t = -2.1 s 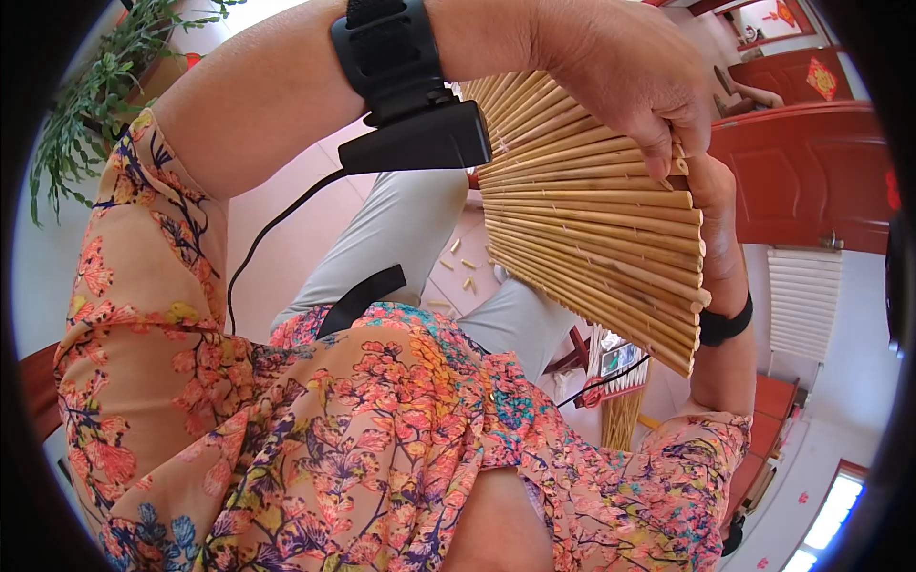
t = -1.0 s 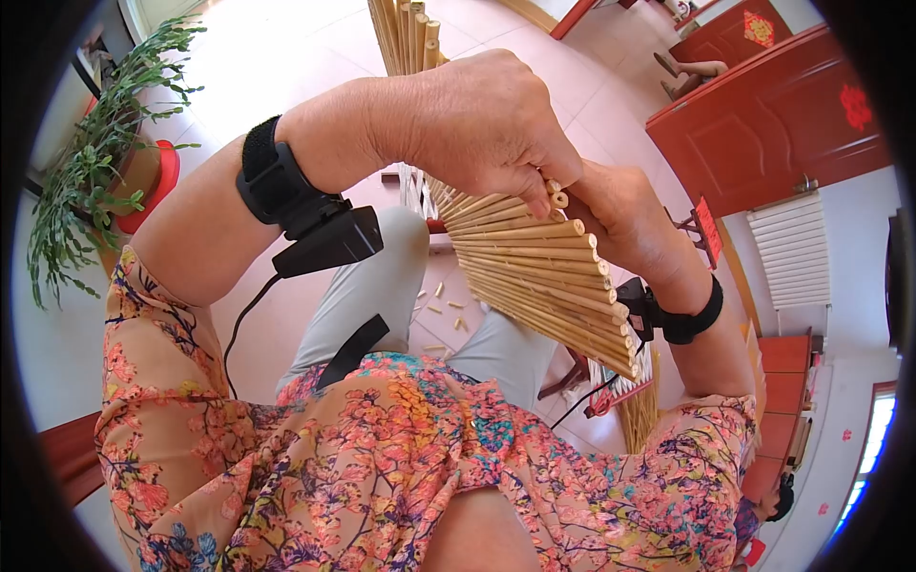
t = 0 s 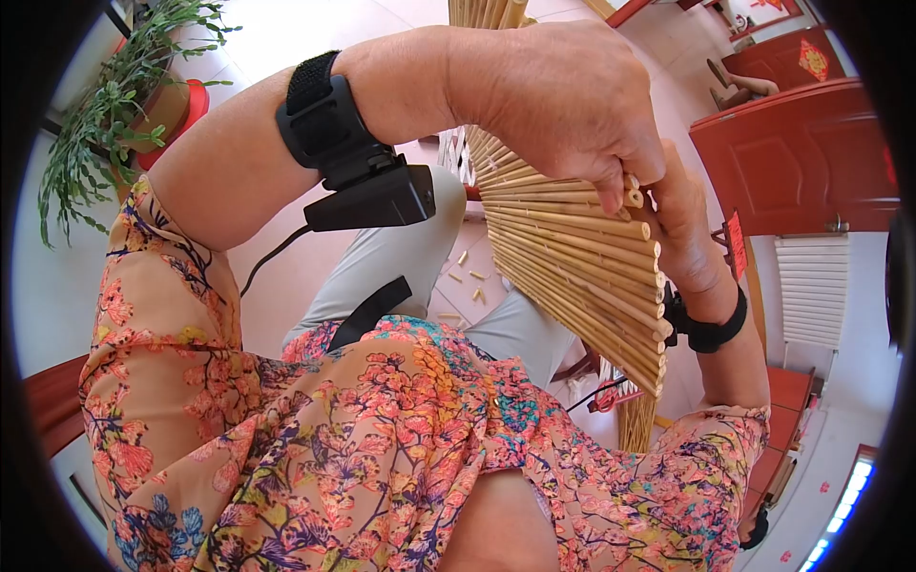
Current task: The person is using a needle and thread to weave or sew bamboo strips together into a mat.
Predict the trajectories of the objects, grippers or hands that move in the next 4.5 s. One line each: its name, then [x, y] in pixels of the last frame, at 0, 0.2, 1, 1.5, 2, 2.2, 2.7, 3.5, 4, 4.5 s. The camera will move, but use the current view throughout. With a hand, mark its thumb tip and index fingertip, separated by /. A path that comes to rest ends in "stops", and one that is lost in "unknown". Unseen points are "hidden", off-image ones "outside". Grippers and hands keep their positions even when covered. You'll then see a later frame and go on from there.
bamboo stick mat: [555, 214] [553, 217] [556, 194] [561, 201] [558, 208] [552, 217] [538, 234] [579, 168] [567, 106] [572, 93]
needle with white thread: hidden hidden [581, 159] [572, 152] [565, 148] hidden hidden hidden hidden [636, 37]
left hand: [605, 175]/[598, 158] [611, 179]/[604, 159] [520, 196]/[532, 145] [516, 212]/[535, 156] [515, 221]/[525, 160] [504, 232]/[519, 170] [494, 240]/[500, 187] [590, 120]/[589, 101] [632, 29]/[618, 21] [657, 18]/[639, 6]
right hand: [619, 175]/[623, 161] [614, 175]/[615, 157] [594, 153]/[583, 140] [580, 140]/[560, 132] [582, 146]/[565, 142] [577, 151]/[557, 148] [557, 167]/[539, 162] [729, 103]/[710, 84] [634, 102]/[644, 62] [638, 70]/[640, 58]

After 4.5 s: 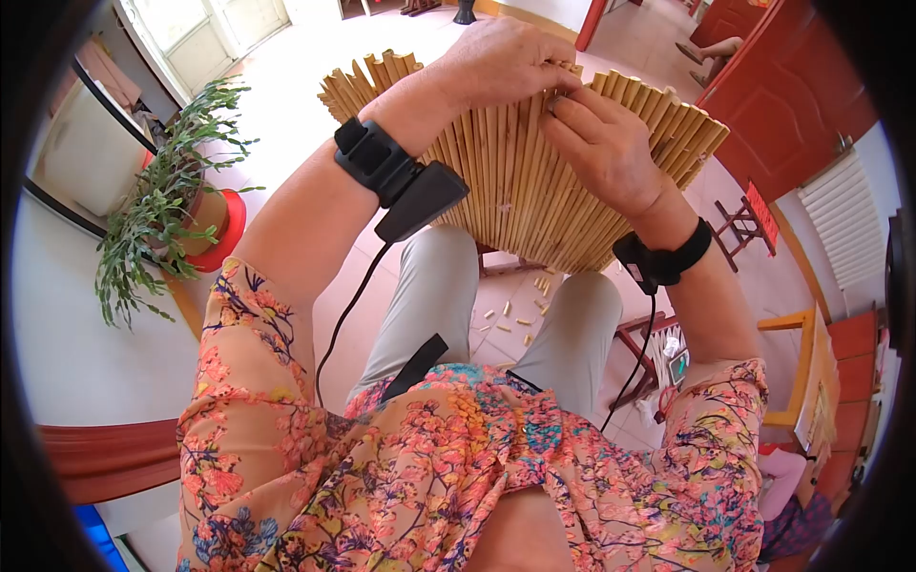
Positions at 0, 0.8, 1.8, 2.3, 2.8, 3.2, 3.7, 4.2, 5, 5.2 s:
bamboo stick mat: [515, 172] [520, 179] [514, 191] [510, 199] [503, 203] [501, 214] [505, 215] [499, 222] [506, 214] [506, 211]
needle with white thread: [551, 103] [557, 105] [551, 139] [547, 146] hidden hidden hidden hidden hidden hidden
left hand: [571, 70]/[554, 62] [573, 75]/[564, 72] [574, 100]/[561, 86] [563, 115]/[551, 111] [560, 119]/[550, 113] [561, 131]/[552, 123] [561, 146]/[550, 125] [539, 142]/[538, 129] [547, 141]/[530, 125] [514, 145]/[496, 128]
right hand: [562, 134]/[559, 124] [562, 157]/[563, 138] [565, 191]/[559, 170] [557, 194]/[558, 181] [562, 208]/[550, 183] [556, 221]/[554, 201] [562, 213]/[562, 201] [555, 241]/[540, 216] [552, 313]/[545, 282] [775, 241]/[755, 194]

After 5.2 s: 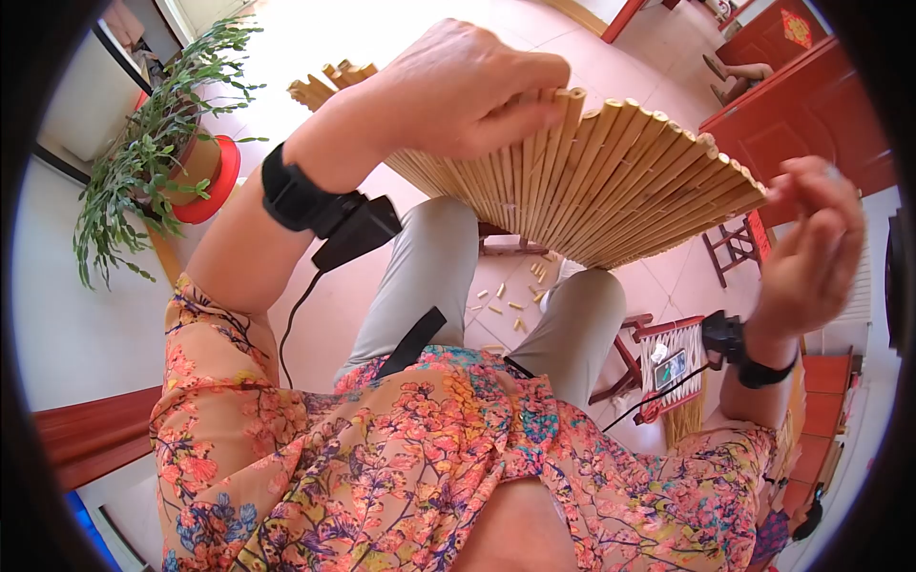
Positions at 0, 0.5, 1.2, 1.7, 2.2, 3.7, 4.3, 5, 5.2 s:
bamboo stick mat: [537, 174] [491, 267] [494, 258] [550, 246] [588, 252] [589, 285] [599, 275] [596, 264] [596, 264]
needle with white thread: hidden [501, 283] [513, 276] [549, 235] [577, 201] hidden hidden [630, 226] [649, 224]
left hand: [554, 109]/[536, 91] [448, 320]/[438, 284] [448, 314]/[454, 272] [611, 156]/[593, 63] [600, 206]/[576, 193] [608, 213]/[609, 210] [601, 218]/[603, 217] [609, 211]/[592, 209] [643, 214]/[626, 206]
right hand: [800, 223]/[783, 181] [573, 218]/[542, 208] [521, 254]/[498, 248] [628, 232]/[602, 124] [649, 233]/[623, 130] [646, 196]/[643, 193] [646, 204]/[644, 203] [665, 211]/[652, 155] [662, 217]/[668, 200]

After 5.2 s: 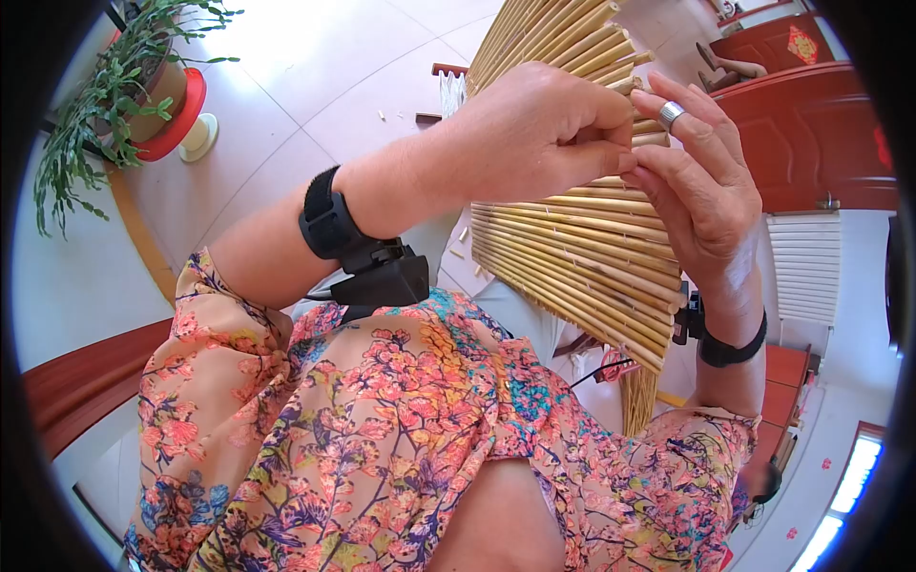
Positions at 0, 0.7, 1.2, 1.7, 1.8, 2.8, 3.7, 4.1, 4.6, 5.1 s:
bamboo stick mat: [570, 203] [583, 165] [561, 125] [580, 81] [571, 73] [567, 86] [576, 76] stops
needle with white thread: [627, 169] [665, 124] [651, 128] [647, 113] [666, 108] [639, 157] [604, 84] [609, 72] stops
left hand: [621, 154]/[604, 146] [639, 108]/[670, 76] [612, 97]/[627, 37] [609, 54]/outside [602, 42]/outside [589, 48]/outside [605, 30]/outside [609, 30]/outside stops
right hand: [641, 163]/[648, 145] [679, 151]/[686, 132] [683, 163]/[687, 150] [602, 160]/[615, 162] [676, 175]/[673, 172] [674, 180]/[655, 193] [621, 86]/[607, 88] [613, 82]/[599, 81] [623, 78]/[605, 76] [621, 81]/[601, 80]

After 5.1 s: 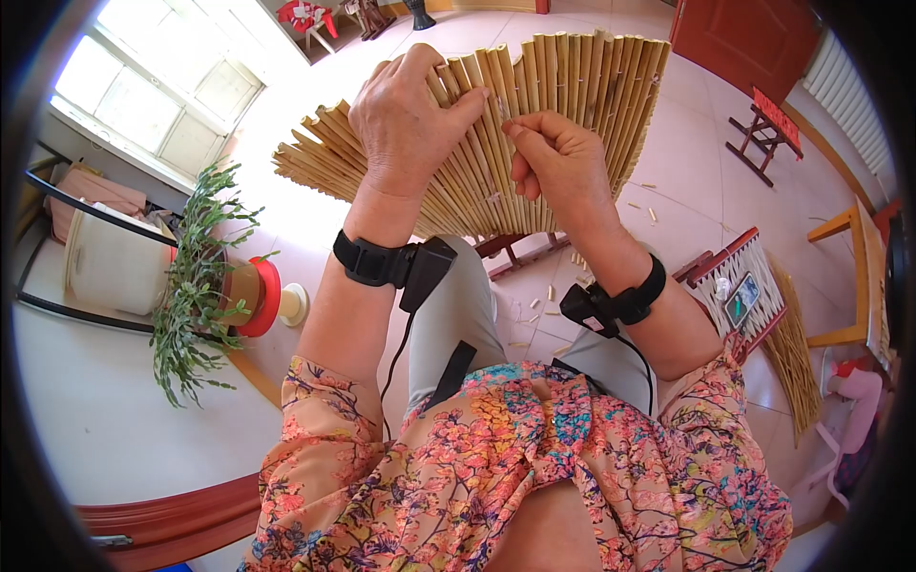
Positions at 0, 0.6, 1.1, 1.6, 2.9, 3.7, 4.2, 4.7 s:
bamboo stick mat: [478, 154] [487, 174] [489, 238] [478, 259] [479, 267] [477, 264] [482, 264] [485, 258]
needle with white thread: [504, 117] [516, 169] [502, 264] [508, 308] hidden hidden hidden hidden
left hand: [476, 89]/[436, 69] [472, 143]/[448, 119] [466, 260]/[465, 222] [476, 297]/[480, 263] [491, 318]/[484, 282] [486, 319]/[486, 286] [489, 324]/[495, 284] [496, 310]/[496, 272]
right hand: [513, 124]/[504, 135] [521, 171]/[516, 177] [506, 284]/[505, 286] [514, 303]/[510, 312] [522, 317]/[510, 311] [524, 315]/[514, 309] [526, 312]/[521, 307] [528, 304]/[519, 303]

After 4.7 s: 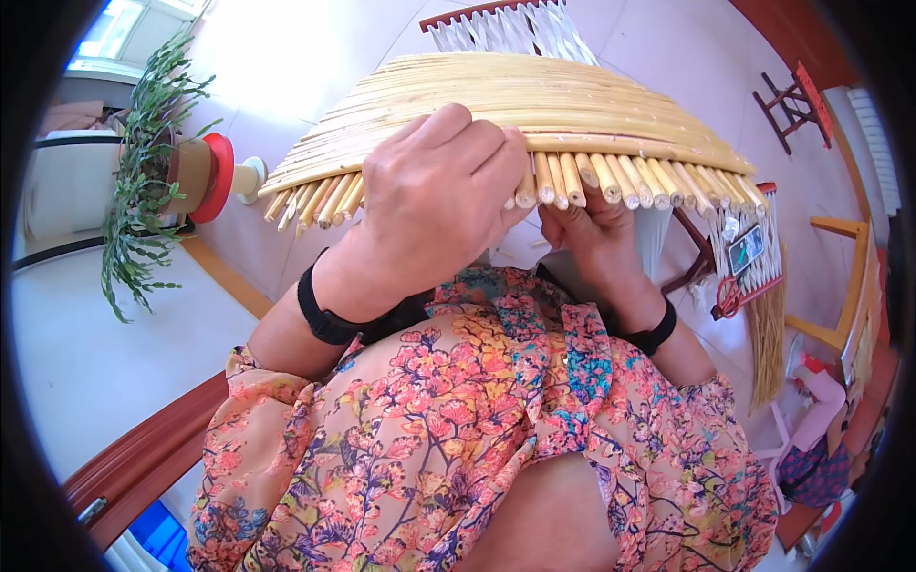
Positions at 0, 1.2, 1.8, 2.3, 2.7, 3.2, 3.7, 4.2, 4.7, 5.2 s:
bamboo stick mat: [508, 112] [532, 4] [532, 7] [524, 12] [523, 14] [550, 80] [506, 104] stops
needle with white thread: hidden hidden outside outside outside [553, 144] hidden hidden hidden hidden
left hand: [511, 192]/[525, 134] outside outside outside outside [533, 112]/[520, 87] [503, 188]/[521, 130] [510, 185]/[513, 151] [515, 187]/[523, 134] [519, 189]/[534, 140]
right hand: [550, 191]/[537, 187] [636, 25]/[638, 21] [572, 11]/[551, 0] [560, 6]/[537, 3] [562, 10]/[536, 8] [553, 130]/[533, 136] [539, 186]/[527, 192] [542, 193]/[529, 185] [544, 186]/[529, 183] [554, 175]/[544, 170]

